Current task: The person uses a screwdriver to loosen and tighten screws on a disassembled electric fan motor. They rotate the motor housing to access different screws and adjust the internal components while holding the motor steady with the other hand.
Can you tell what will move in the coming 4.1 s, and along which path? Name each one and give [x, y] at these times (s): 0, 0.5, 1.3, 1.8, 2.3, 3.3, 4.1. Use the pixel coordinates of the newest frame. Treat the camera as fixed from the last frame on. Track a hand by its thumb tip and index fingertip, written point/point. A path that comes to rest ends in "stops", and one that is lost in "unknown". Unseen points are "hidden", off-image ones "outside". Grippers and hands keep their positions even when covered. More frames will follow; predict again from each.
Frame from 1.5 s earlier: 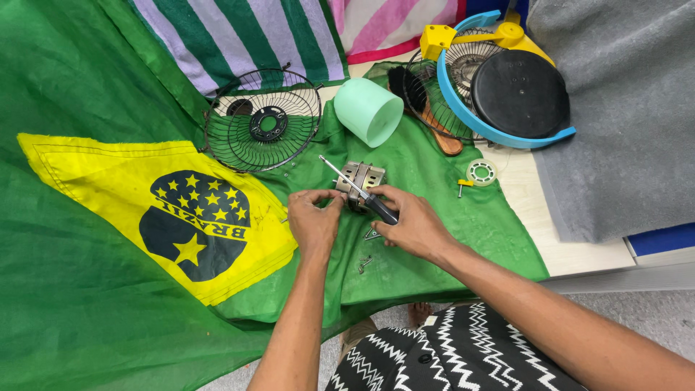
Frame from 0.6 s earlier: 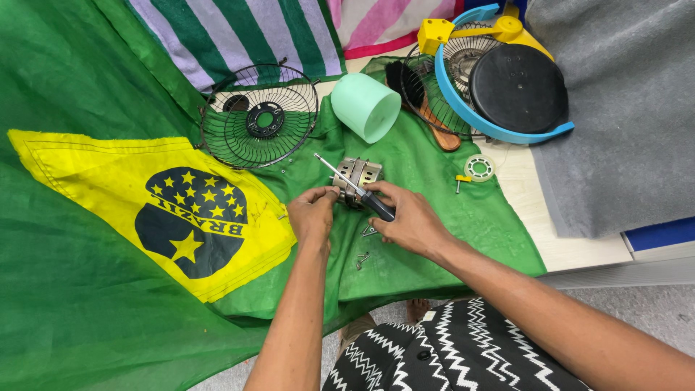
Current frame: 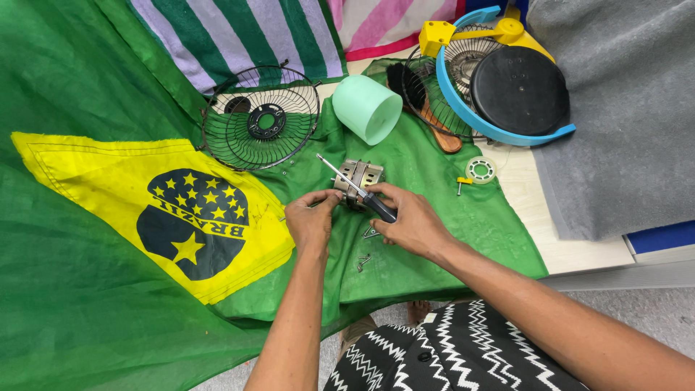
black-handled screwdriver: [364, 193] [364, 195] [365, 195] [364, 194] [365, 191] [426, 213] [421, 216]
right hand: [373, 225]/[366, 189] [373, 225]/[366, 190] [374, 225]/[367, 189] [373, 225]/[366, 189] [371, 223]/[368, 191] [459, 239]/[446, 212] [451, 241]/[440, 215]

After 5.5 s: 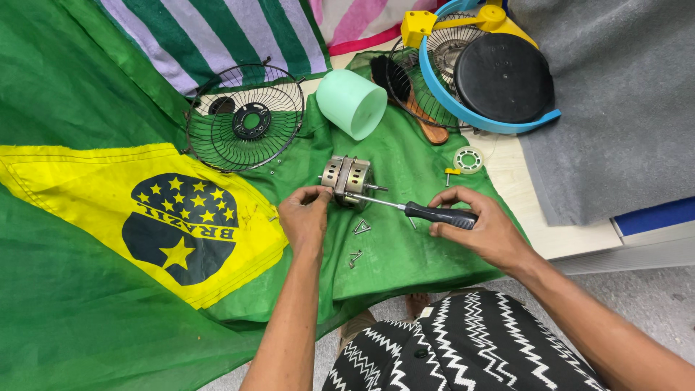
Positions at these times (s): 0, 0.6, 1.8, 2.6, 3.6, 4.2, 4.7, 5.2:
black-handled screwdriver: [412, 210] [410, 212] [411, 207] [399, 210] [396, 219] stops
right hand: [434, 227]/[429, 207] [437, 236]/[438, 219] [455, 210]/[453, 225] [443, 223]/[446, 216] [441, 224]/[434, 237] [446, 228]/[441, 244] [445, 226]/[445, 256] [444, 234]/[442, 236]

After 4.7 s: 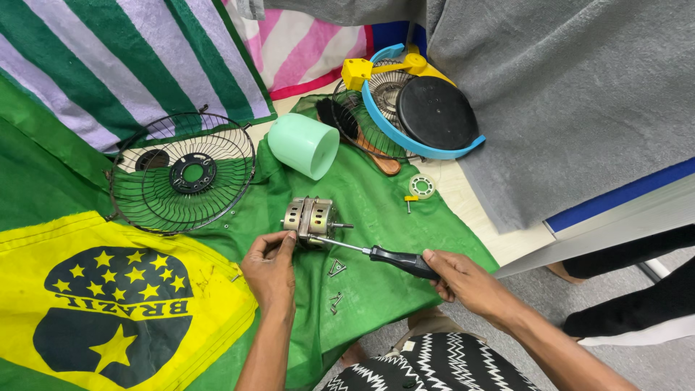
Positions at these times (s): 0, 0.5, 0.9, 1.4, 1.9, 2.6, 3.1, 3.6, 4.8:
black-handled screwdriver: [376, 253] [379, 250] [380, 248] [379, 249] [380, 249] [381, 247] [382, 243] stops
right hand: [424, 252]/[428, 281] [427, 260]/[423, 263] [420, 266]/[418, 254] [420, 267]/[426, 257] [424, 265]/[424, 255] [429, 249]/[430, 265] [433, 243]/[434, 260] [437, 244]/[436, 249] [438, 233]/[442, 261]

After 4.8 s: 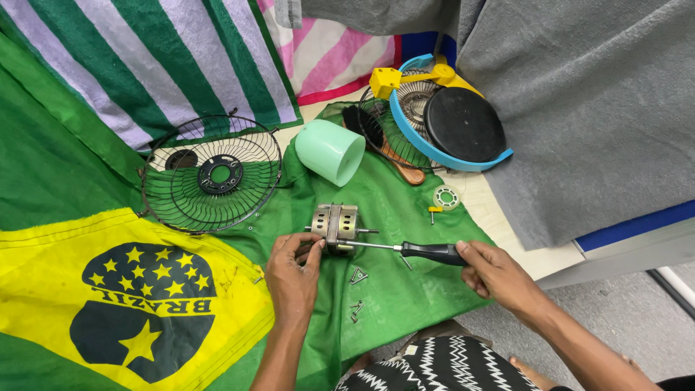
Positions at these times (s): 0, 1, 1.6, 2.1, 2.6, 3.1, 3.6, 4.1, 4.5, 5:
right hand: [459, 245]/[462, 273] [463, 248]/[464, 276] [460, 251]/[459, 283] [459, 258]/[458, 286] [462, 256]/[457, 272] [461, 257]/[456, 269] [463, 248]/[462, 276] [457, 268]/[452, 261] [457, 267]/[457, 261] [461, 251]/[461, 274]

